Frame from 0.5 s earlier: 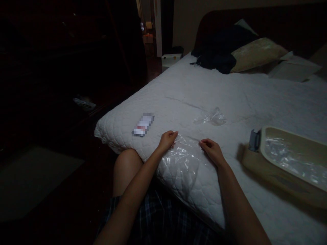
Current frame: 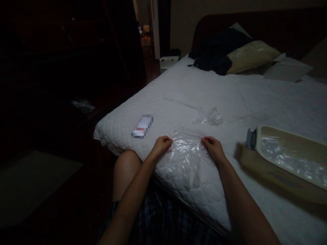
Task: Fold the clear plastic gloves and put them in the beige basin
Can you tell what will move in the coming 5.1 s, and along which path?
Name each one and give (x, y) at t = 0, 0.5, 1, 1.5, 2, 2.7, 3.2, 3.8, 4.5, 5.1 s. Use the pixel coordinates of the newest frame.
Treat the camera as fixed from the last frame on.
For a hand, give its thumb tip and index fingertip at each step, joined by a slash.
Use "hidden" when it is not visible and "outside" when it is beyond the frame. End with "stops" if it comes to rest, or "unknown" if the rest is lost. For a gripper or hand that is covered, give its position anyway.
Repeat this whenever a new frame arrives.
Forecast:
clear plastic glove: (187, 154) (186, 154) (184, 155) (187, 154) (188, 153) (186, 147) (182, 148) (182, 153) (189, 153) (189, 153)
left hand: (173, 141)/(172, 143) (172, 138)/(171, 144) (164, 146)/(162, 150) (163, 143)/(161, 149) (163, 142)/(161, 148) (168, 149)/(169, 148) (169, 149)/(168, 149) (172, 149)/(167, 153) (219, 172)/(218, 172) (219, 164)/(220, 162)
right hand: (202, 138)/(202, 140) (205, 140)/(207, 142) (210, 142)/(211, 143) (158, 167)/(157, 165) (160, 163)/(159, 164) (180, 150)/(178, 150) (183, 152)/(183, 148) (190, 150)/(190, 153) (232, 153)/(229, 154) (232, 153)/(229, 154)

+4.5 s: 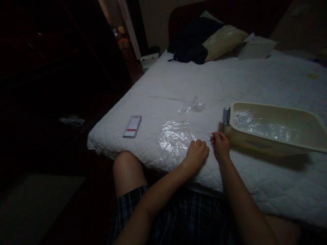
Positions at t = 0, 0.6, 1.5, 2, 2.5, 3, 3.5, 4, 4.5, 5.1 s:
left hand: (206, 151)/(205, 151) (203, 144)/(205, 143) (179, 137)/(180, 135) (183, 142)/(183, 143) (159, 131)/(160, 131) (164, 131)/(165, 130) (163, 132)/(164, 130) (162, 132)/(162, 131) (161, 132)/(163, 130) (157, 128)/(158, 127)
right hand: (215, 133)/(213, 134) (214, 132)/(212, 134) (187, 138)/(186, 137) (188, 137)/(187, 138) (192, 130)/(192, 130) (189, 129)/(189, 129) (188, 129)/(187, 128) (187, 129)/(188, 129) (188, 130)/(188, 129) (191, 127)/(191, 127)

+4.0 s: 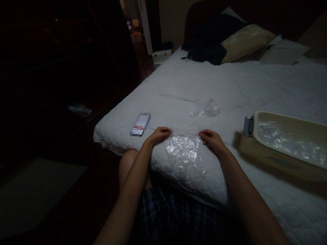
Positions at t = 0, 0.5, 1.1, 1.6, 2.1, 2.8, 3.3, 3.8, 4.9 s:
clear plastic glove: (185, 151) (185, 152) (185, 152) (183, 151) (186, 151) (186, 151) (186, 151) (186, 153) (186, 158)
left hand: (172, 134)/(172, 133) (171, 134)/(173, 132) (167, 129)/(168, 128) (176, 146)/(179, 137) (174, 143)/(177, 133) (171, 139)/(170, 142) (173, 142)/(172, 140) (172, 141)/(171, 141) (169, 144)/(172, 145)
right hand: (200, 134)/(200, 133) (201, 135)/(200, 133) (205, 133)/(204, 132) (188, 150)/(188, 137) (200, 142)/(198, 133) (201, 144)/(202, 146) (201, 144)/(201, 143) (201, 144)/(203, 144) (204, 147)/(203, 147)

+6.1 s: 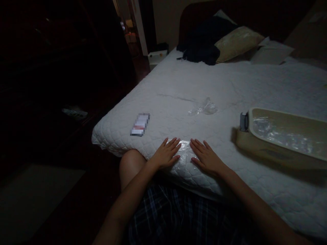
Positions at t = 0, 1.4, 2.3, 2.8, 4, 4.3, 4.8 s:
left hand: (179, 157)/(182, 145) (173, 139)/(171, 143) (175, 146)/(173, 145) (173, 149)/(172, 148) (164, 148)/(172, 147) (172, 147)/(177, 140) (183, 159)/(184, 146)
right hand: (192, 159)/(189, 145) (203, 146)/(204, 150) (201, 146)/(201, 148) (199, 147)/(201, 146) (207, 149)/(203, 150) (202, 148)/(198, 142) (191, 158)/(190, 144)

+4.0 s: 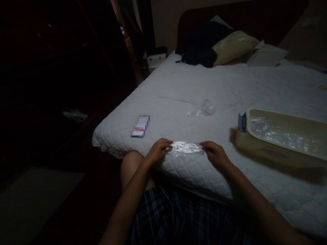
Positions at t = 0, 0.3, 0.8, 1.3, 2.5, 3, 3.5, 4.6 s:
left hand: (165, 148)/(173, 148) (173, 148)/(177, 140) (184, 160)/(185, 147) (179, 156)/(180, 144) (172, 149)/(176, 144) (176, 154)/(178, 153) (176, 150)/(180, 146) (183, 154)/(184, 149)
right hand: (207, 150)/(202, 150) (202, 148)/(198, 142) (191, 158)/(190, 144) (194, 157)/(194, 143) (193, 161)/(192, 152) (196, 152)/(192, 149) (198, 150)/(192, 144) (194, 156)/(189, 149)

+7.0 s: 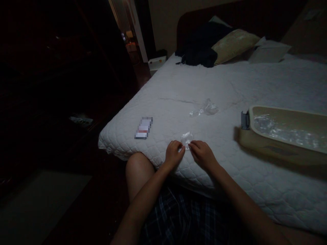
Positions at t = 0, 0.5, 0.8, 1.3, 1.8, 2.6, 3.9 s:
clear plastic glove: (186, 142) (189, 142) (188, 142) (191, 147) (189, 151) (189, 155) (269, 125)
left hand: (184, 147)/(183, 148) (184, 149)/(189, 144) (184, 149)/(187, 144) (183, 149)/(185, 146) (183, 147)/(181, 149) (186, 148)/(184, 150) (185, 147)/(184, 149)
right hand: (192, 150)/(188, 146) (192, 149)/(188, 146) (193, 149)/(189, 146) (192, 154)/(194, 141) (201, 143)/(202, 136) (192, 148)/(191, 147) (274, 120)/(278, 118)

